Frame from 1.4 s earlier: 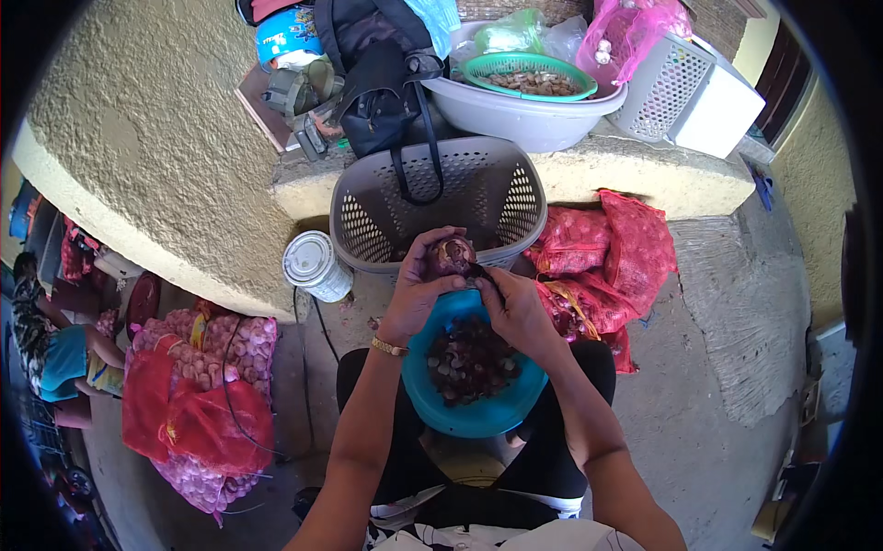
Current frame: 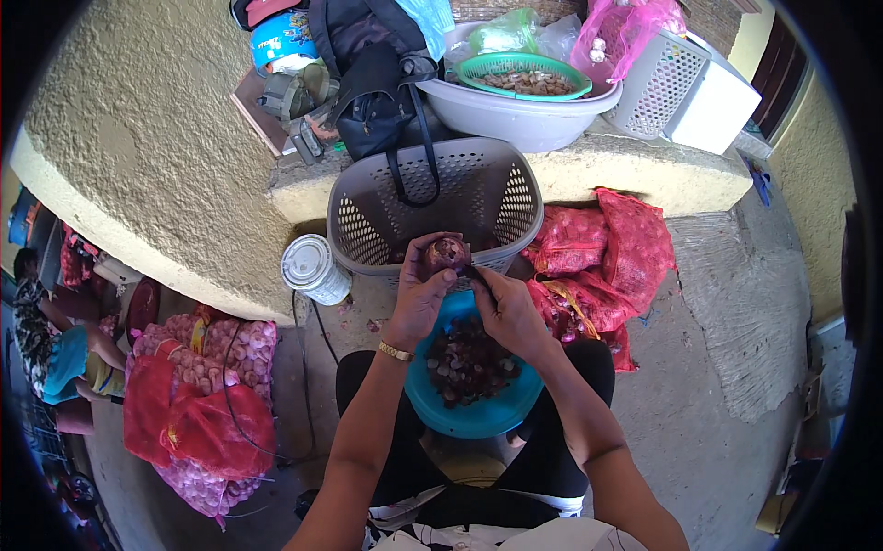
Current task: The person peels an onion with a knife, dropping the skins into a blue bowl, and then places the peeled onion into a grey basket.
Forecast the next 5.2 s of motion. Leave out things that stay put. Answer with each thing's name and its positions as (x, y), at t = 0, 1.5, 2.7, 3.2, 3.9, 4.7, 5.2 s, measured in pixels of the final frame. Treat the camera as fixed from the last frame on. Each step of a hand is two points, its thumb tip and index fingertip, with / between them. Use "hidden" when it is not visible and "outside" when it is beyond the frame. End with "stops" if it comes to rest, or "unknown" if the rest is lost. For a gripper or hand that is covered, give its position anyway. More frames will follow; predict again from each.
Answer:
red onion: (447, 256) (458, 269) (450, 267) (446, 268) (443, 268) (430, 257) (461, 271)
green-handled knife: (479, 280) (473, 278) (464, 279) (460, 280) (458, 283) (471, 287) (509, 281)
left hand: (457, 274)/(443, 236) (436, 260)/(461, 253) (424, 262)/(457, 257) (418, 262)/(455, 257) (414, 262)/(452, 257) (400, 255)/(435, 246) (436, 268)/(459, 243)
right hand: (475, 289)/(472, 276) (469, 285)/(475, 276) (464, 289)/(466, 282) (462, 292)/(464, 284) (461, 295)/(463, 284) (460, 298)/(464, 285) (479, 292)/(488, 255)

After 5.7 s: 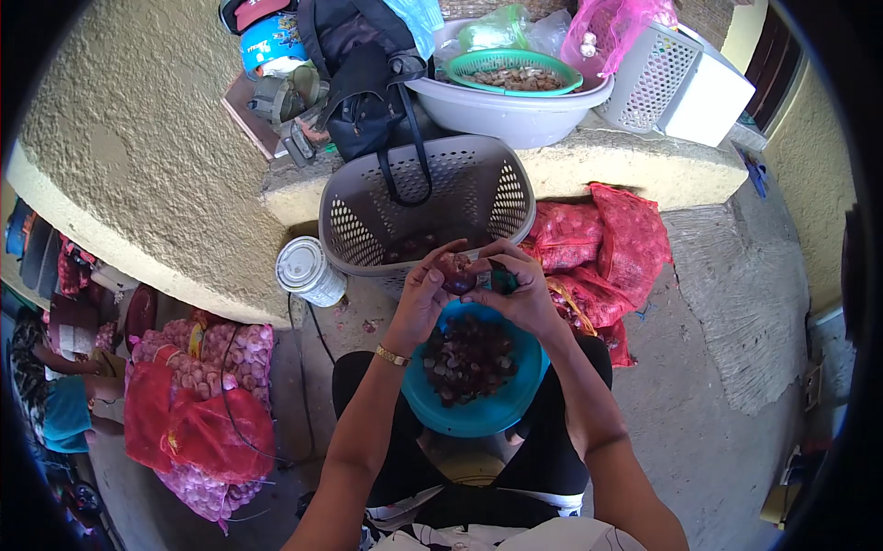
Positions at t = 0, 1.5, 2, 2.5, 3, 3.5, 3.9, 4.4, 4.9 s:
green-handled knife: (502, 280) (505, 274) (508, 274) (485, 277) stops
left hand: (432, 267)/(461, 243) (435, 266)/(457, 241) (440, 271)/(459, 241) (421, 248)/(452, 247) (427, 252)/(455, 246) (432, 254)/(455, 247) stops
right hand: (468, 302)/(474, 265) (475, 282)/(475, 266) (476, 284)/(476, 273) (480, 272)/(478, 268) (461, 291)/(475, 269) (463, 287)/(477, 270) stops

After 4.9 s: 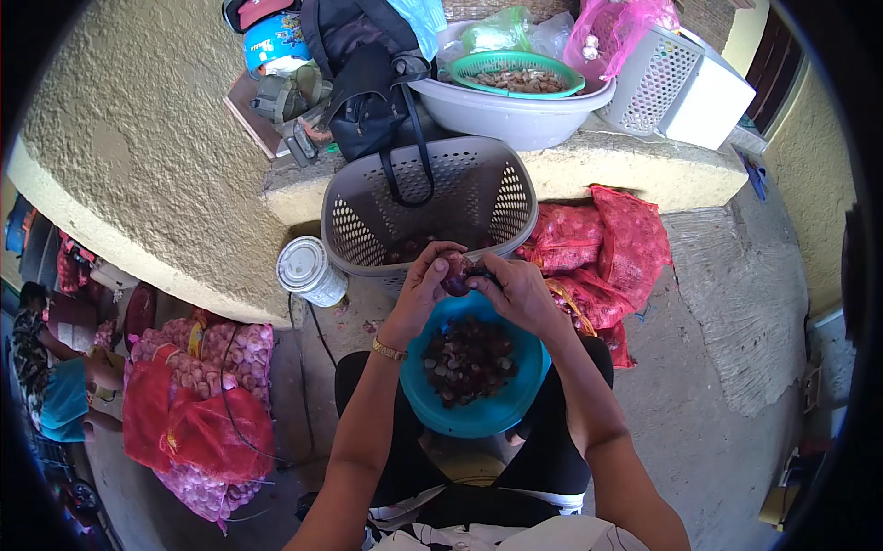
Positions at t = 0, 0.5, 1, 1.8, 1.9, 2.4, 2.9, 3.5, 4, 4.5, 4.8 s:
green-handled knife: (487, 277) (491, 281) (494, 289) (491, 305) (498, 294) (493, 272) (489, 272) (492, 274) (503, 272) (499, 277) (496, 281)
right hand: (469, 284)/(481, 270) (472, 284)/(485, 278) (470, 293)/(478, 281) (474, 324)/(474, 308) (473, 312)/(482, 293) (470, 284)/(487, 264) (468, 288)/(486, 270) (471, 283)/(486, 275) (479, 276)/(482, 260) (478, 278)/(479, 264) (475, 283)/(477, 270)

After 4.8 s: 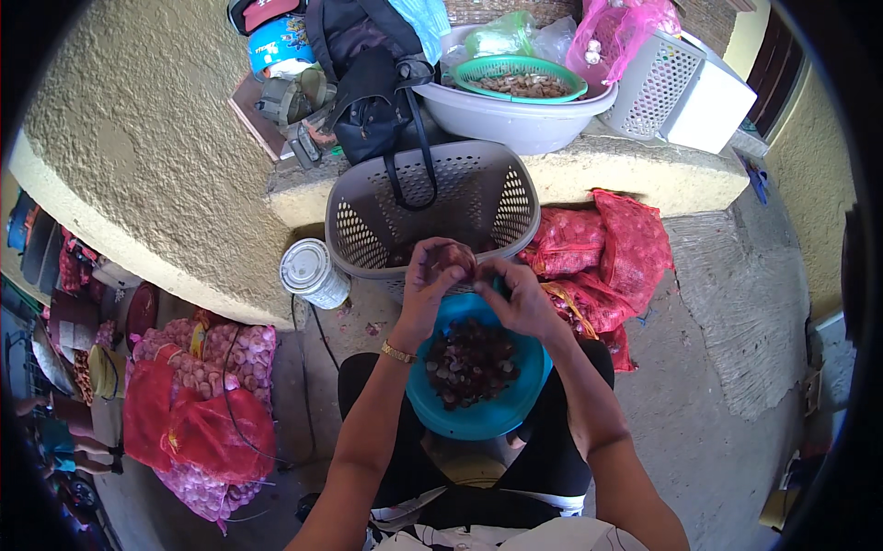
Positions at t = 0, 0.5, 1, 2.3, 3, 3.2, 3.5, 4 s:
red onion: (453, 263) (436, 247) (453, 261) (465, 273) (468, 269) (461, 274) stops
green-handled knife: (498, 284) (491, 306) (503, 280) (505, 279) (507, 276) (494, 280) (498, 280) (487, 281)
left hand: (463, 269)/(454, 243) (420, 248)/(424, 229) (460, 271)/(446, 236) (480, 291)/(459, 250) (488, 297)/(462, 249) (460, 267)/(462, 256) (446, 260)/(454, 254) (454, 265)/(449, 253)
right hand: (478, 286)/(480, 273) (463, 325)/(468, 306) (474, 282)/(481, 261) (486, 275)/(476, 263) (490, 275)/(484, 262) (480, 277)/(476, 260) (475, 278)/(472, 261) (470, 278)/(469, 257)

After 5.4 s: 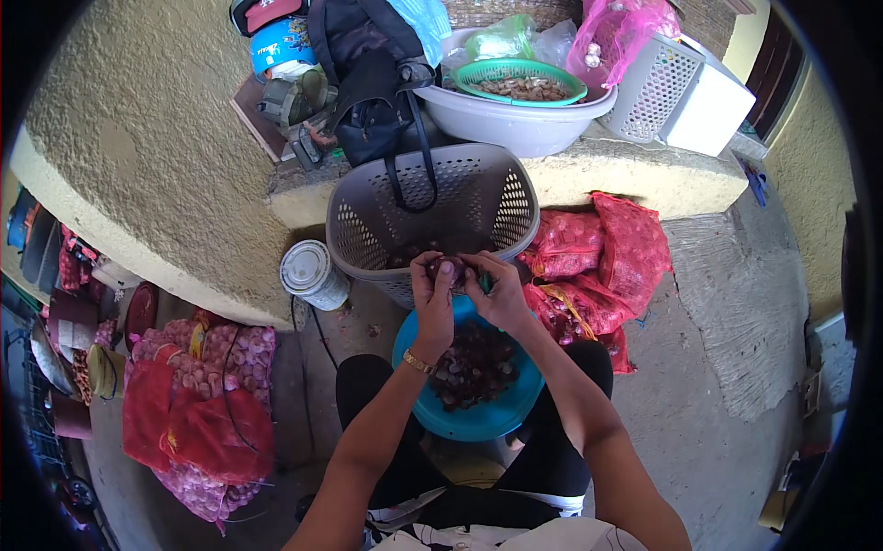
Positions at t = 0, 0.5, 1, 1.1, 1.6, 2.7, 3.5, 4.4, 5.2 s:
red onion: (446, 271) (446, 270) (411, 257) (414, 258) (442, 274) (455, 266) (429, 260) (451, 269) (446, 274)
green-handled knife: (484, 282) (498, 300) (501, 296) (490, 305) (491, 282) (506, 290) (489, 309) (496, 277) (516, 322)
left hand: (443, 266)/(442, 254) (425, 256)/(437, 251) (380, 248)/(399, 243) (386, 249)/(405, 244) (422, 249)/(443, 251) (414, 247)/(452, 242) (414, 246)/(433, 244) (431, 255)/(454, 251) (424, 254)/(449, 258)
right hand: (466, 277)/(461, 259) (477, 266)/(465, 260) (479, 292)/(473, 286) (468, 316)/(469, 309) (463, 286)/(465, 269) (479, 265)/(475, 266) (464, 324)/(467, 307) (461, 292)/(465, 254) (493, 271)/(490, 268)

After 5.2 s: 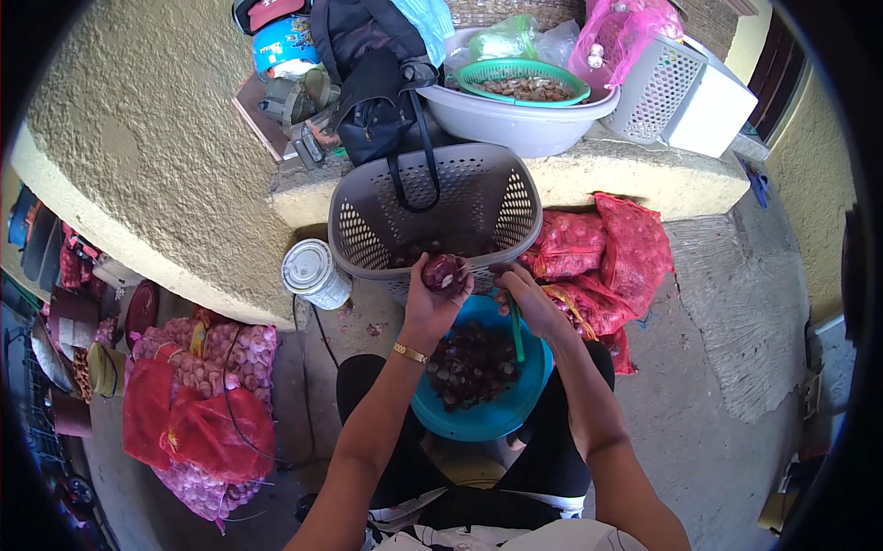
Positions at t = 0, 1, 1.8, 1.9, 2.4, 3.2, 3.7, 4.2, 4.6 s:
red onion: (444, 274) (439, 273) (439, 274) (438, 274) (446, 275) (435, 264) (445, 278) (424, 263) (442, 266)
green-handled knife: (515, 322) (470, 281) (465, 283) (464, 285) (469, 315) (479, 293) (474, 278) (477, 294) (489, 280)
left hand: (422, 254)/(448, 258) (416, 249)/(438, 255) (420, 251)/(441, 255) (420, 250)/(442, 255) (416, 252)/(451, 259) (398, 243)/(440, 247) (416, 248)/(456, 261) (394, 244)/(433, 253) (408, 242)/(447, 244)
right hand: (492, 272)/(489, 269) (460, 286)/(458, 274) (460, 288)/(465, 282) (458, 289)/(467, 288) (453, 291)/(466, 299) (464, 279)/(468, 275) (458, 283)/(458, 260) (457, 308)/(457, 284) (459, 291)/(460, 263)

